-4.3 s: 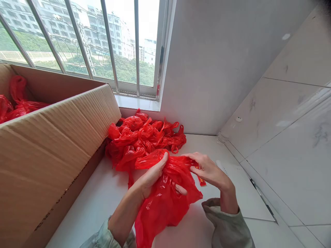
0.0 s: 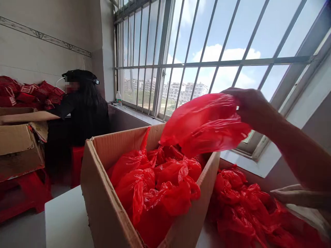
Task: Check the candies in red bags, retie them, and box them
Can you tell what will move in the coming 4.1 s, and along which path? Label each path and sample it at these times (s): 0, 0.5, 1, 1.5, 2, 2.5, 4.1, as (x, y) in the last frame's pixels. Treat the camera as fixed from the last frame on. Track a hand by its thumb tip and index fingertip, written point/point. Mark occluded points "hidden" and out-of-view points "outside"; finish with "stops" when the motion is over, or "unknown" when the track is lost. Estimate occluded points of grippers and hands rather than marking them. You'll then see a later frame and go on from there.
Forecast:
red plastic bag of candies: (245, 214) (245, 214) (245, 214) (253, 224) (253, 223) outside outside

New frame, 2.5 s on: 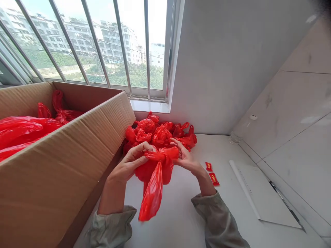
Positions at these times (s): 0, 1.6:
red plastic bag of candies: (157, 167) (172, 177)
left hand: (152, 153)/(152, 155) (166, 187)/(170, 173)
right hand: (169, 160)/(168, 143) (183, 184)/(177, 169)

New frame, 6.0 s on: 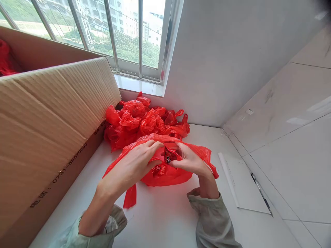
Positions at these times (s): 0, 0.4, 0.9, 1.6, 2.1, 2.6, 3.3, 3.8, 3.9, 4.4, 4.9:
red snack packet with black character: (169, 157) (168, 160) (171, 153) (168, 152) (174, 153) (172, 152) (176, 152) (177, 154) (177, 154) (175, 158) (176, 152)
left hand: (161, 158)/(169, 153) (169, 158)/(176, 158) (167, 145)/(167, 151) (163, 139)/(160, 149) (176, 161)/(171, 153) (177, 166)/(175, 158) (183, 157)/(179, 159) (184, 157)/(170, 161) (185, 159)/(174, 161) (184, 167)/(179, 163) (174, 157)/(168, 139)
right hand: (171, 163)/(161, 149) (171, 168)/(167, 157) (171, 160)/(167, 152) (177, 154)/(183, 163) (182, 145)/(183, 149) (183, 146)/(187, 156) (186, 145)/(186, 151) (179, 143)/(182, 150) (178, 143)/(181, 151) (178, 148)/(181, 153) (182, 148)/(186, 156)

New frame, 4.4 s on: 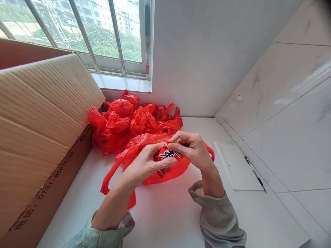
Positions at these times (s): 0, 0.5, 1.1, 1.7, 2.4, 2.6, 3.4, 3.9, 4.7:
red snack packet with black character: (167, 156) (167, 149) (170, 144) (165, 150) (166, 154) (168, 156) (166, 157) (164, 152) (165, 156)
left hand: (176, 163)/(172, 160) (166, 154)/(159, 137) (158, 157)/(157, 155) (168, 161)/(164, 139) (168, 155)/(165, 159) (169, 156)/(164, 161) (173, 165)/(167, 166) (171, 163)/(162, 161) (175, 159)/(169, 161)
right hand: (167, 145)/(172, 150) (172, 144)/(178, 152) (172, 141)/(176, 148) (172, 141)/(174, 148) (168, 146)/(170, 149) (167, 146)/(170, 150) (169, 147)/(171, 151) (169, 144)/(176, 153) (169, 146)/(176, 156)

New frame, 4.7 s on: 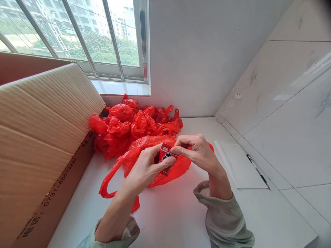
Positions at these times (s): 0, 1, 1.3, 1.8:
left hand: (176, 160)/(170, 162) (172, 155)/(161, 164) (176, 158)/(164, 167) (176, 161)/(170, 165)
right hand: (170, 148)/(177, 157) (171, 146)/(178, 155) (171, 146)/(178, 155) (170, 148)/(175, 151)

